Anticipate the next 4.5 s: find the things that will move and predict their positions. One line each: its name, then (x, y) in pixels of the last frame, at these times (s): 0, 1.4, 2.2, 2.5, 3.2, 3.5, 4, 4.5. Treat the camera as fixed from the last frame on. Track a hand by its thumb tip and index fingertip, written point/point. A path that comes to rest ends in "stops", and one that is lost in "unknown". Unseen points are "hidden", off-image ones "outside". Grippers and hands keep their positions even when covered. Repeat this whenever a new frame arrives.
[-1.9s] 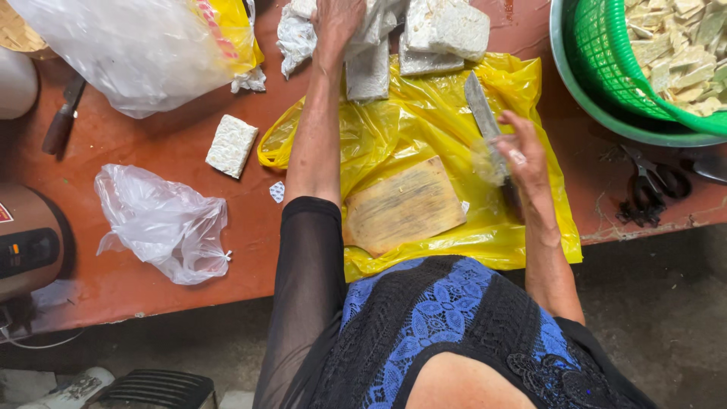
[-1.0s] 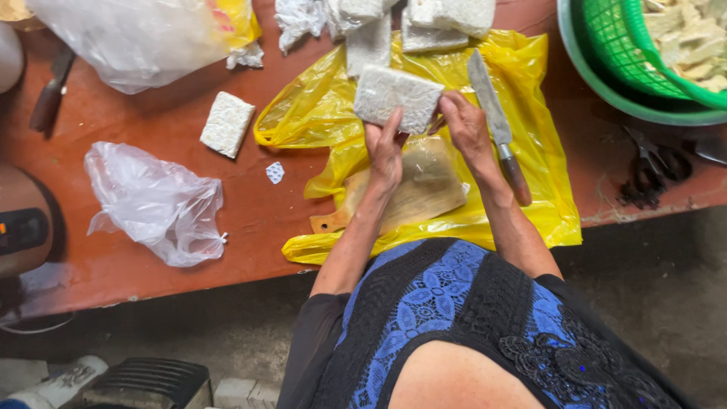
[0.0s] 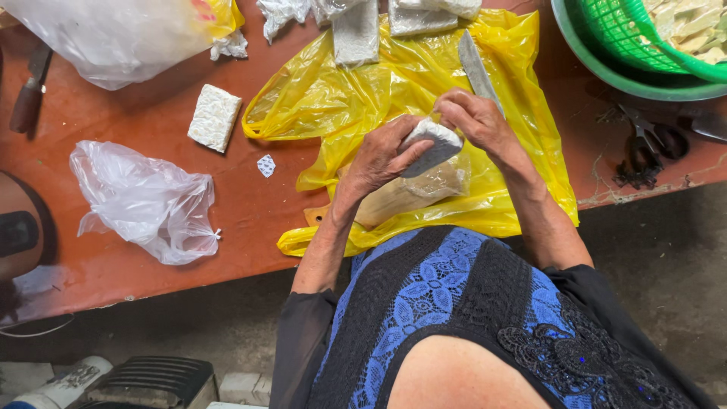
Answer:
white tempeh block: (429, 148) (374, 140) (198, 141) stops
white tempeh block: hidden hidden outside outside (368, 8) (395, 56) (400, 122) (423, 141)
clear plastic wrapper: (432, 145) (390, 134) (439, 166) stops
clear plastic wrapper: hidden hidden hidden outside (371, 10) (397, 57) (405, 122) (427, 142)
left hand: (429, 146)/(426, 123) (357, 143)/(343, 125) (288, 1)/outside outside (360, 23)/(324, 6) (387, 76)/(348, 58) (395, 114)/(395, 87) (417, 135)/(424, 111)
right hand: (445, 106)/(439, 111) (394, 108)/(398, 106) (457, 108)/(452, 97) (470, 92)/(470, 77) (414, 60)/(418, 34) (430, 58)/(434, 34) (427, 106)/(422, 70) (440, 95)/(438, 100)

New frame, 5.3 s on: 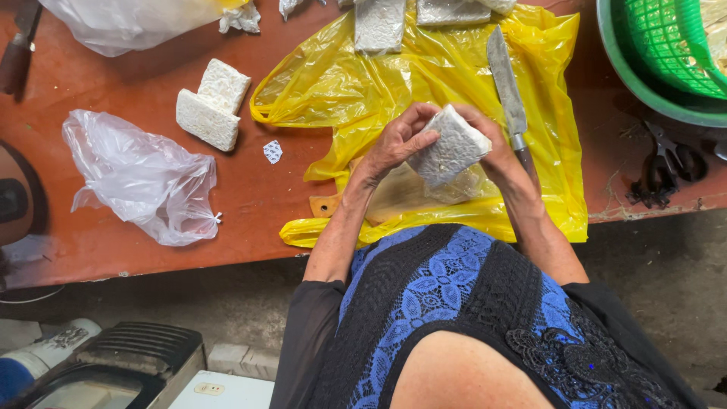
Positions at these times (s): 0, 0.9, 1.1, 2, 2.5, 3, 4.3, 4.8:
white tempeh block: (449, 147) (361, 129) (289, 113) (195, 91) stops
white tempeh block: hidden hidden hidden hidden outside (428, 101) (433, 147) (450, 150)
clear plastic wrapper: (449, 147) (391, 116) (430, 112) (469, 112) (486, 126) stops
clear plastic wrapper: hidden hidden hidden hidden outside (427, 101) (432, 148) (451, 151)
left hand: (433, 138)/(440, 119) (336, 139)/(326, 123) (266, 136)/(247, 119) unknown
right hand: (460, 126)/(449, 111) (432, 91)/(436, 94) (484, 75)/(482, 74) (504, 101)/(502, 84) (437, 55)/(448, 24) (455, 85)/(452, 83) (462, 122)/(456, 131) (472, 131)/(471, 130)

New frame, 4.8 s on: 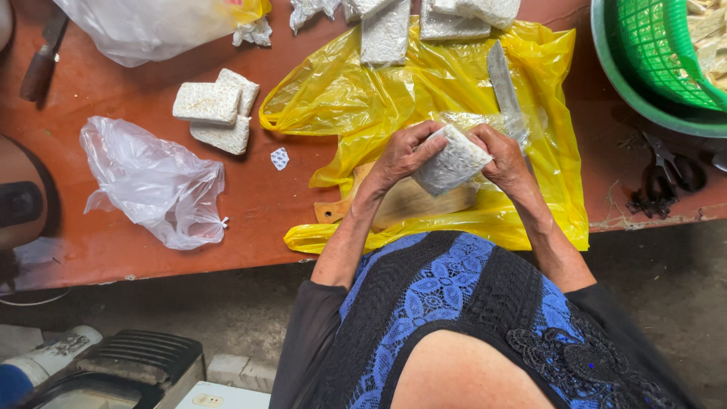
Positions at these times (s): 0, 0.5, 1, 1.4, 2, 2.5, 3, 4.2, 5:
white tempeh block: (451, 160) (423, 124) (413, 128) (410, 125) (277, 92) (162, 89) (172, 89) stops
white tempeh block: hidden hidden hidden hidden hidden outside outside (426, 147) (432, 159)
clear plastic wrapper: (451, 160) (425, 124) (420, 124) (417, 121) (406, 132) (488, 123) (491, 154) (491, 154) hidden
clear plastic wrapper: hidden hidden hidden hidden hidden hidden outside (426, 147) (434, 156)
left hand: (442, 144)/(448, 138) (423, 134)/(417, 112) (403, 133)/(398, 112) (405, 138)/(401, 112) (257, 119)/(238, 104) (159, 80)/(117, 66) outside (426, 131)/(421, 118) (438, 132)/(462, 140)
right hand: (472, 141)/(471, 141) (429, 135)/(429, 137) (435, 109)/(438, 114) (432, 106)/(432, 100) (457, 113)/(461, 114) (527, 94)/(514, 82) (505, 93)/(506, 73) (450, 120)/(437, 123) (483, 127)/(475, 107)

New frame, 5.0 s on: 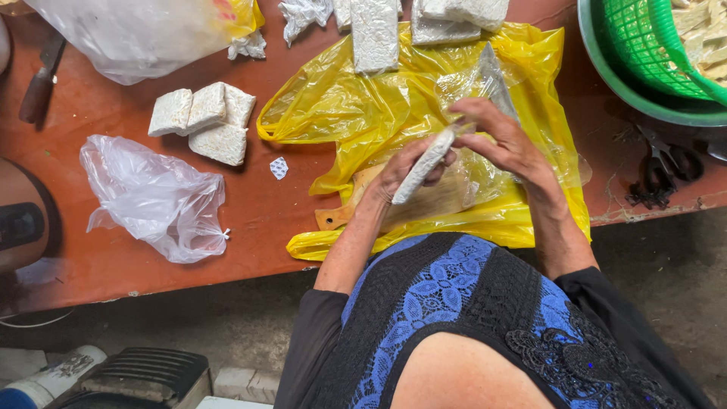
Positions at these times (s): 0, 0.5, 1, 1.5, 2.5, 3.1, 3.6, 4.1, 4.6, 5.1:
white tempeh block: (423, 166) (433, 163) (428, 160) (445, 166) (376, 170) (203, 142) (205, 103) stops
white tempeh block: (375, 38) (375, 38) (375, 38) (375, 38) (375, 38) (375, 38) (375, 38) (387, 23) (383, 82) (382, 103)
clear plastic wrapper: (425, 164) (432, 163) (430, 159) (445, 165) (372, 168) (462, 122) (501, 127) (501, 127) (501, 127) hidden
clear plastic wrapper: hidden hidden hidden hidden hidden hidden (374, 23) (387, 24) (383, 83) (382, 103)
left hand: (428, 139)/(453, 146) (427, 158)/(430, 142) (423, 156)/(424, 138) (432, 159)/(438, 142) (369, 175)/(359, 157) (207, 163)/(190, 147) (362, 21)/(341, 7) (377, 15)/outside (382, 108)/(357, 91) (386, 149)/(397, 148)
right hand: (470, 134)/(462, 114) (451, 130)/(447, 136) (462, 131)/(452, 141) (451, 143)/(437, 133) (377, 140)/(381, 138) (508, 84)/(507, 81) (542, 97)/(547, 81) (466, 78)/(467, 80) (424, 79)/(414, 80) (429, 102)/(426, 103)

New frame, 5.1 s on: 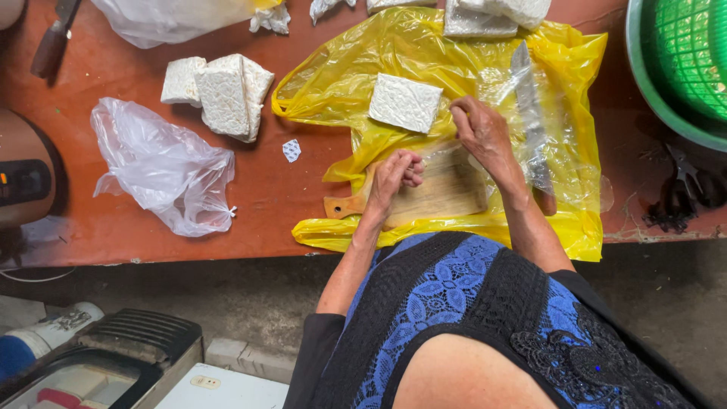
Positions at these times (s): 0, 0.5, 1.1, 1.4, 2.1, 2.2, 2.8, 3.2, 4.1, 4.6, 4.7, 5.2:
white tempeh block: (406, 103) (405, 107) (414, 88) (445, 149) (454, 158) (454, 158) (466, 175) (418, 169) (259, 61) hidden hidden hidden
white tempeh block: (524, 10) (524, 10) (524, 10) (524, 10) (524, 10) (524, 10) (524, 10) (524, 10) (524, 10) (524, 10) outside outside
clear plastic wrapper: (406, 103) (405, 107) (414, 88) (444, 149) (454, 158) (453, 158) (465, 175) (420, 167) (504, 123) stops
left hand: (404, 150)/(415, 150) (404, 134)/(422, 88) (396, 75)/(415, 86) (440, 126)/(449, 123) (445, 145)/(449, 133) (444, 147)/(448, 133) (446, 166)/(458, 157) (415, 166)/(406, 145) (275, 31)/(257, 3) outside outside (508, 12)/outside
right hand: (455, 107)/(452, 108) (451, 120)/(447, 107) (475, 104)/(481, 72) (469, 117)/(469, 110) (498, 133)/(486, 138) (496, 139)/(486, 144) (475, 156)/(466, 147) (426, 147)/(430, 145) (585, 104)/(588, 89) outside outside outside

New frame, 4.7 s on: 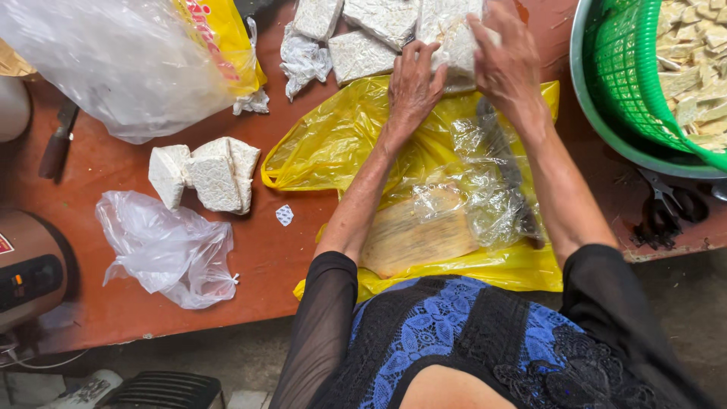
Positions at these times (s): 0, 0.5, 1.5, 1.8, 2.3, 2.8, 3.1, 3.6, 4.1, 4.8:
white tempeh block: (463, 48) (442, 50) (431, 219) (410, 224) (424, 226) (406, 227) (387, 225) (334, 232) (331, 212) (214, 204)
clear plastic wrapper: (463, 48) (442, 53) (428, 231) (408, 235) (423, 235) (404, 232) (388, 229) (400, 208) (410, 206) (482, 189)
left hand: (442, 68)/(435, 46) (449, 100)/(436, 60) (423, 223)/(424, 204) (402, 223)/(401, 204) (403, 226)/(413, 207) (399, 228)/(393, 207) (382, 234)/(366, 207) (300, 240)/(302, 225) (362, 226)/(345, 198) (240, 215)/(204, 195)
right hand: (483, 51)/(475, 20) (471, 54)/(476, 56) (438, 180)/(438, 179) (446, 198)/(439, 189) (436, 222)/(426, 212) (406, 212)/(404, 212) (392, 203)/(398, 200) (432, 187)/(437, 190) (444, 171)/(442, 171) (532, 171)/(522, 162)

